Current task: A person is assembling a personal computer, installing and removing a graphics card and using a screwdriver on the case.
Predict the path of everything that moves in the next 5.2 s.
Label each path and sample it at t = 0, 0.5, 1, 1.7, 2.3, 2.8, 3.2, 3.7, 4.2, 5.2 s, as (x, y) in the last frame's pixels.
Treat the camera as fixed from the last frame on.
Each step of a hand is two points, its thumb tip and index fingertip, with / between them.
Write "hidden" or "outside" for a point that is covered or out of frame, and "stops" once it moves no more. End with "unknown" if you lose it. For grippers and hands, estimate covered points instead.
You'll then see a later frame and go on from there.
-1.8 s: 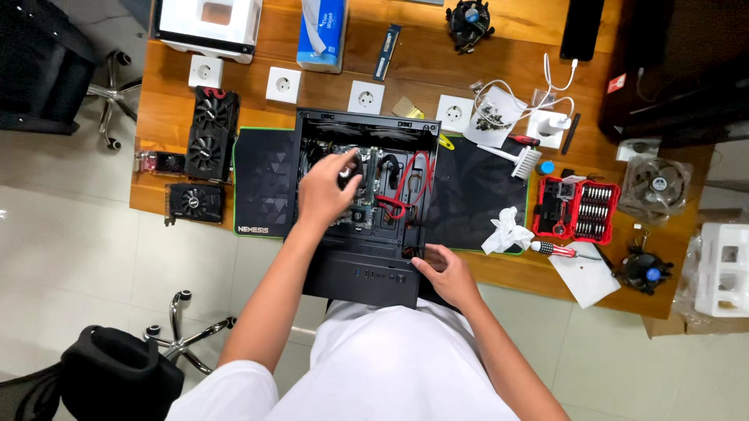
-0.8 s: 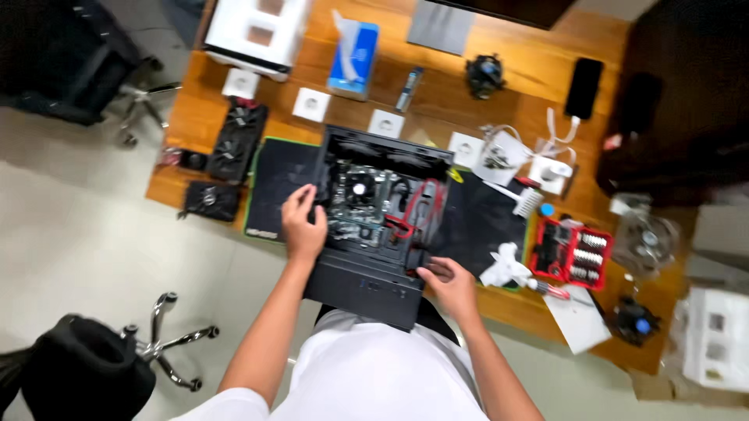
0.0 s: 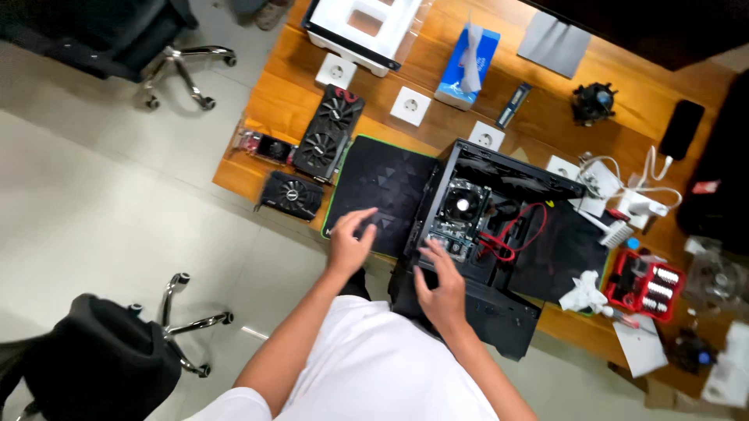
large black dual-fan graphics card with red accents: (328, 133) (328, 133) (328, 133) (328, 133) (328, 133) (328, 133) (333, 129) (331, 130) (332, 131) (456, 225)
left hand: (372, 227)/(377, 210) (346, 202)/(355, 189) (428, 220)/(433, 199) (433, 228)/(438, 203) (434, 227)/(438, 204) (432, 228)/(436, 206) (348, 154)/(326, 124) (343, 161)/(312, 121) (343, 156)/(309, 115) (406, 261)/(429, 179)
right hand: (416, 269)/(419, 249) (406, 258)/(399, 245) (417, 259)/(411, 252) (496, 258)/(507, 239) (483, 261)/(477, 249) (489, 263)/(480, 253) (489, 266)/(482, 256) (427, 285)/(420, 280) (425, 283)/(417, 278) (441, 227)/(463, 219)

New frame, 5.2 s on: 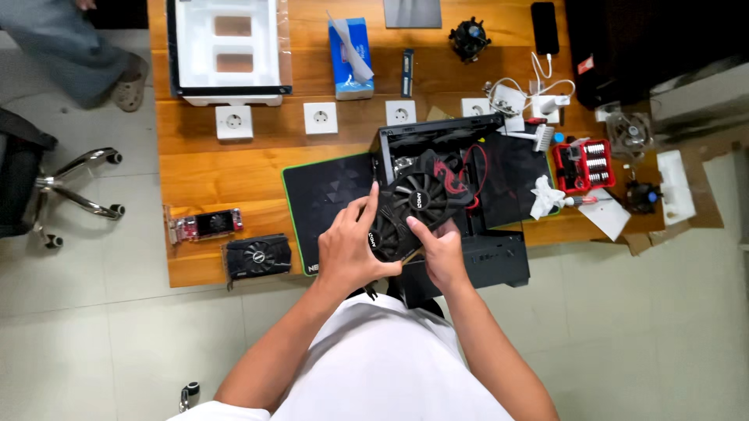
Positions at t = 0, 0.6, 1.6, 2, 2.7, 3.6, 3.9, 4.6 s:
large black dual-fan graphics card with red accents: (418, 206) (494, 232) (514, 235) (523, 235) (516, 200) (494, 217) (479, 218) (472, 205)
left hand: (397, 264)/(377, 184) (417, 239)/(407, 207) (449, 242)/(445, 226) (463, 259)/(448, 226) (462, 233)/(451, 205) (432, 242)/(441, 213) (438, 247)/(401, 213) (404, 228)/(392, 211)
right hand: (408, 217)/(422, 199) (507, 237)/(512, 223) (530, 236)/(522, 220) (530, 243)/(530, 225) (537, 223)/(533, 208) (509, 214)/(501, 227) (499, 219)/(485, 232) (483, 207)/(478, 224)

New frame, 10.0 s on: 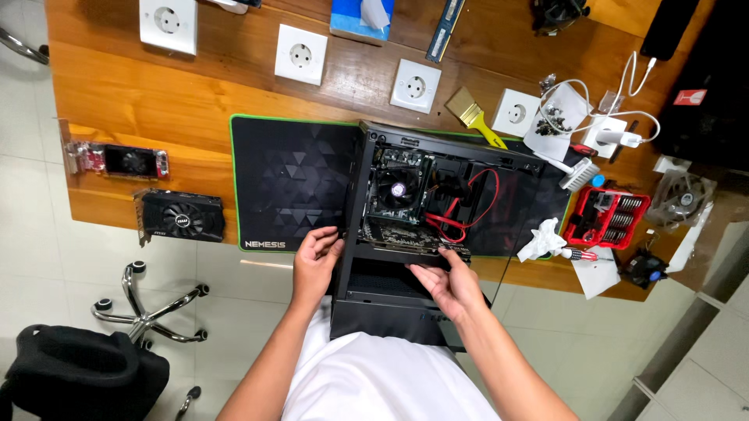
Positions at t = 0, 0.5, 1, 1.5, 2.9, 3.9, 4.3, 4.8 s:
right hand: (439, 249)/(434, 258) (439, 245)/(434, 256) (420, 264)/(412, 269) (407, 265)/(399, 239) (404, 257)/(400, 239) stops

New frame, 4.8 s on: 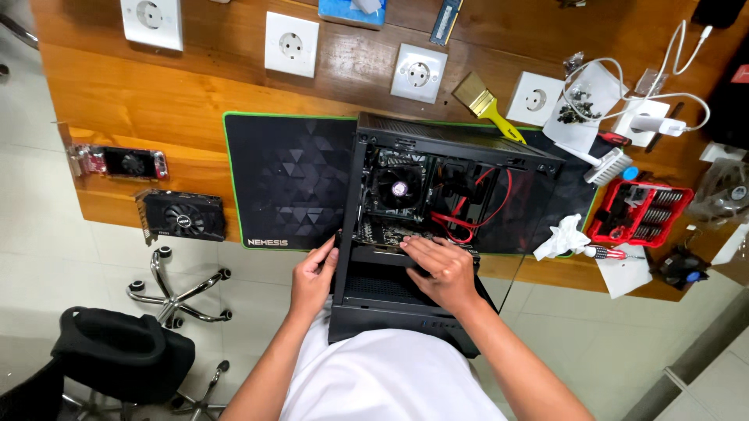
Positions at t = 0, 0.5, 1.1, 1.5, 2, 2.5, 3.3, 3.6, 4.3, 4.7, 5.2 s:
large black dual-fan graphics card with red accents: (415, 244) (417, 246) (419, 247) (418, 247) (417, 246) (413, 246) (403, 252) (400, 253) (415, 250) (412, 250) (407, 246)
left hand: (336, 250)/(336, 235) (336, 247)/(338, 232) (329, 241)/(340, 228) (327, 238)/(340, 226) (333, 236)/(344, 221) (333, 236)/(342, 217) (328, 254)/(331, 224) (329, 259)/(331, 227) (337, 275)/(320, 234) (373, 266)/(389, 254) (373, 261)/(386, 249)
right hand: (405, 265)/(401, 249) (407, 265)/(401, 248) (406, 264)/(402, 244) (406, 270)/(402, 249) (404, 266)/(398, 245) (406, 270)/(390, 233) (395, 266)/(379, 241) (387, 262)/(370, 241) (408, 268)/(399, 231) (420, 272)/(418, 239) (419, 274)/(414, 242)

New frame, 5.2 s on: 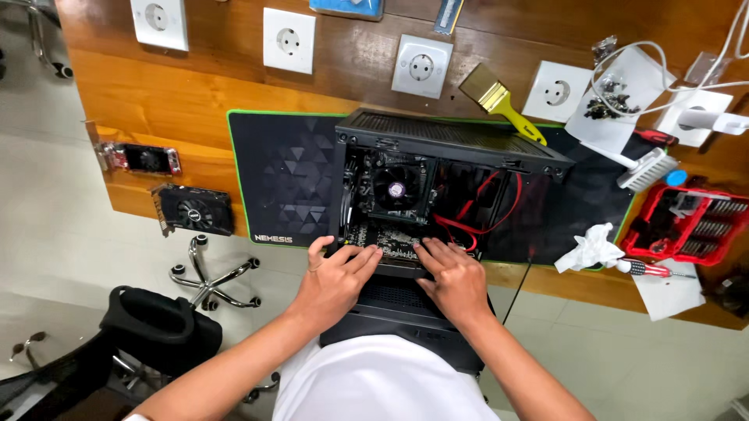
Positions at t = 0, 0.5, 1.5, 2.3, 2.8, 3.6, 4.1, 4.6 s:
left hand: (365, 266)/(379, 255) (365, 266)/(383, 251) (362, 261)/(385, 243) (364, 265)/(385, 244) (365, 265)/(385, 244) (378, 274)/(387, 257) (353, 258)/(329, 232) (365, 257)/(336, 233)

